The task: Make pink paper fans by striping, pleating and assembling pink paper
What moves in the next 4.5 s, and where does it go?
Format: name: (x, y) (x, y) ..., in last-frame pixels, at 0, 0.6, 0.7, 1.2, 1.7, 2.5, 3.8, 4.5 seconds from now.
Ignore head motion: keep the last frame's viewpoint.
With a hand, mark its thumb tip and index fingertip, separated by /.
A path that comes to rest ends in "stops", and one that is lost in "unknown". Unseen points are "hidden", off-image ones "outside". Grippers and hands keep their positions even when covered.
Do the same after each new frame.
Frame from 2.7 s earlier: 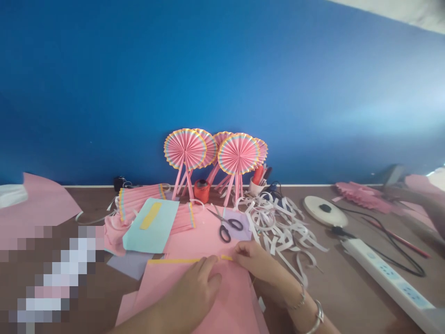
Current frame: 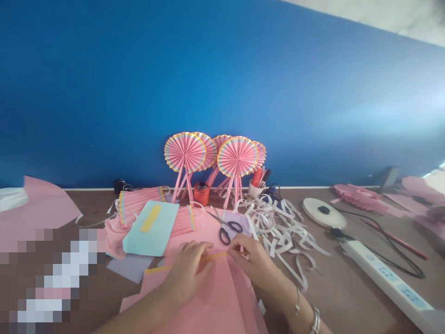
pink paper sheet with striped edges: (198, 299) (196, 302) (196, 302) (197, 301) (202, 301) (199, 296) (198, 283) (205, 293)
thin light blue paper strip: hidden hidden hidden hidden (225, 217) (226, 197) (219, 233) (221, 235)
left hand: (208, 260)/(213, 249) (211, 261)/(214, 263) (211, 261)/(214, 264) (209, 259)/(213, 257) (210, 263)/(208, 269) (211, 268)/(210, 274) (206, 297)/(212, 280) (226, 326)/(223, 297)
right hand: (233, 250)/(230, 255) (229, 253)/(226, 259) (229, 253)/(226, 260) (251, 227)/(245, 225) (236, 221)/(235, 225) (223, 198)/(222, 200) (221, 230)/(216, 231) (222, 231)/(219, 232)

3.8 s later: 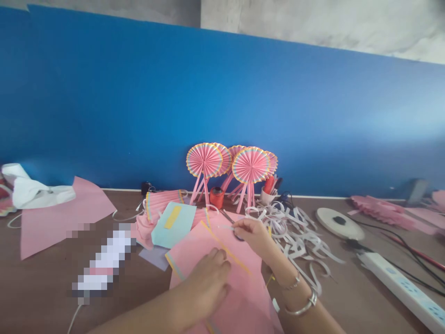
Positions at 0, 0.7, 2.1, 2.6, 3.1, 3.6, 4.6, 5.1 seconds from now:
pink paper sheet with striped edges: (216, 276) (221, 289) (217, 295) (216, 295) (216, 296) (216, 296) (218, 298) (223, 296)
thin light blue paper strip: (235, 233) (237, 236) (191, 253) (191, 253) (193, 253) (199, 254) (200, 254) (204, 254)
left hand: (224, 289)/(228, 275) (241, 321)/(238, 295) (194, 285)/(196, 271) (193, 286)/(196, 270) (195, 286)/(197, 269) (194, 284)/(196, 269) (193, 284)/(195, 270) (188, 286)/(193, 270)
right hand: (236, 230)/(232, 231) (237, 232)/(234, 233) (206, 255)/(197, 247) (206, 256)/(197, 250) (208, 255)/(199, 251) (220, 256)/(212, 253) (223, 256)/(215, 252) (246, 251)/(237, 249)

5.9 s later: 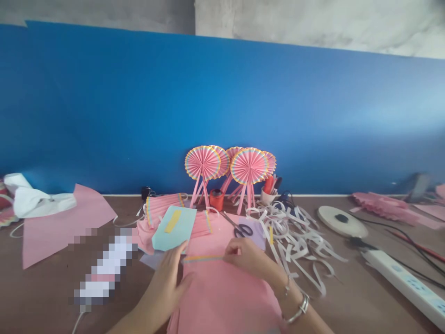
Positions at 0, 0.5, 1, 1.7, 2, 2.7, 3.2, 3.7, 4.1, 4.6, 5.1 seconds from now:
black-handled scissors: (237, 228) (237, 228) (237, 229) (241, 231) (240, 228) (250, 215) (252, 214) (248, 217) (232, 236) (227, 239) (227, 238)
light blue paper sheet: (175, 229) (175, 229) (175, 229) (175, 229) (175, 229) (175, 229) (181, 233) (187, 219) (194, 204) stops
small yellow paper rectangle: (172, 222) (172, 222) (174, 220) (210, 220) (217, 224) (218, 227) (214, 230) stops
left hand: (188, 271)/(188, 247) (188, 257)/(190, 259) (171, 224)/(169, 224) (201, 223)/(208, 218) (219, 213)/(219, 212) (223, 208)/(221, 208) (186, 213)/(184, 206) unknown
right hand: (230, 258)/(229, 264) (251, 231)/(249, 239) (247, 234)/(243, 231) (252, 237)/(243, 228) (251, 233)/(241, 225) (255, 224)/(253, 212) (255, 223)/(254, 212) (249, 225)/(250, 213) (227, 240)/(226, 235) (222, 245)/(220, 241) (222, 245)/(220, 240)

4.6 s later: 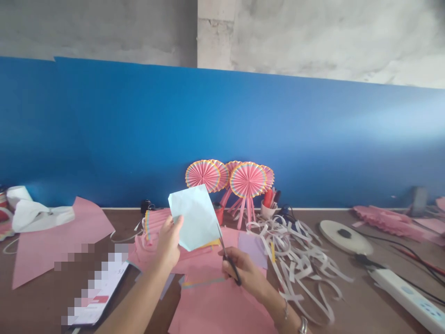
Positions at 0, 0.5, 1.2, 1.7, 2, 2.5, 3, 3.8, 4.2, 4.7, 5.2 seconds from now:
black-handled scissors: (227, 255) (226, 255) (226, 254) (227, 253) (227, 253) (228, 252) (230, 251) (231, 252) (233, 251) stops
light blue paper sheet: (195, 217) (198, 218) (198, 218) (199, 218) (200, 218) (206, 221) (209, 225) (210, 225) (215, 230) (219, 233) (219, 232)
left hand: (188, 227)/(185, 220) (187, 222)/(185, 218) (186, 218)/(186, 216) (185, 218)/(184, 219) (186, 218)/(186, 218) (191, 220)/(191, 218) (194, 224)/(194, 223) (193, 223)/(194, 222) (199, 229)/(199, 226) (203, 231)/(202, 225) (203, 230)/(201, 224)
right hand: (221, 262)/(219, 258) (221, 262)/(220, 257) (221, 262)/(221, 257) (220, 263)/(222, 257) (220, 263)/(222, 258) (221, 262)/(221, 254) (222, 261)/(224, 258) (221, 261)/(229, 260) (223, 261)/(225, 242) (231, 265)/(228, 237) (231, 261)/(230, 237)

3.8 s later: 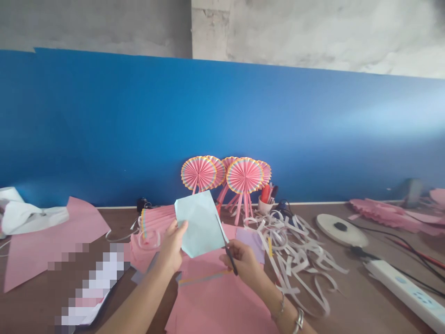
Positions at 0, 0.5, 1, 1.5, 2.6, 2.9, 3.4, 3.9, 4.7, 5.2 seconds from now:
black-handled scissors: (227, 248) (229, 247) (231, 246) (231, 245) (234, 244) (235, 244) (235, 243) (236, 242) (235, 242) (252, 243)
light blue paper sheet: (200, 224) (205, 229) (207, 232) (207, 231) (211, 237) (212, 239) (212, 239) (216, 244) (204, 239) (175, 244)
left hand: (189, 220)/(190, 219) (195, 226)/(195, 223) (199, 228)/(198, 222) (199, 227)/(197, 222) (203, 231)/(202, 223) (205, 231)/(205, 223) (205, 232)/(205, 224) (208, 235)/(208, 226) (199, 232)/(199, 225) (166, 230)/(169, 214)
right hand: (218, 257)/(226, 256) (220, 258)/(222, 239) (228, 261)/(225, 233) (228, 257)/(227, 233) (229, 253)/(228, 234) (228, 252)/(229, 233) (229, 250)/(231, 234) (232, 249)/(233, 232) (229, 248)/(234, 234) (252, 248)/(255, 243)

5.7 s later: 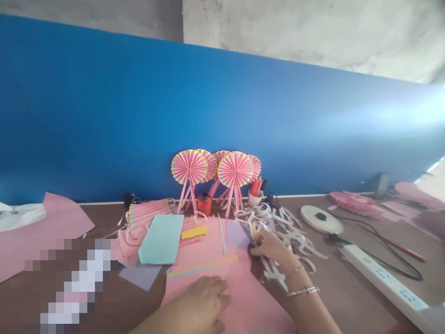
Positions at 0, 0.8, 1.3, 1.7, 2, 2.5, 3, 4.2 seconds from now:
thin light blue paper strip: (222, 235) (221, 228) (217, 263) (214, 266) (213, 267) (213, 266) (213, 267) (221, 265)
left hand: (222, 333)/(233, 305) (221, 326)/(224, 305) (219, 316)/(220, 308) (218, 319)/(224, 306) (218, 318)/(224, 306) (219, 318)/(225, 306) (219, 317)/(224, 306) (210, 325)/(220, 298)
right hand: (257, 249)/(257, 244) (228, 247)/(222, 252) (224, 257)/(212, 254) (222, 263)/(213, 257) (222, 263)/(212, 257) (222, 263)/(212, 256) (222, 263)/(213, 257) (237, 260)/(228, 261)

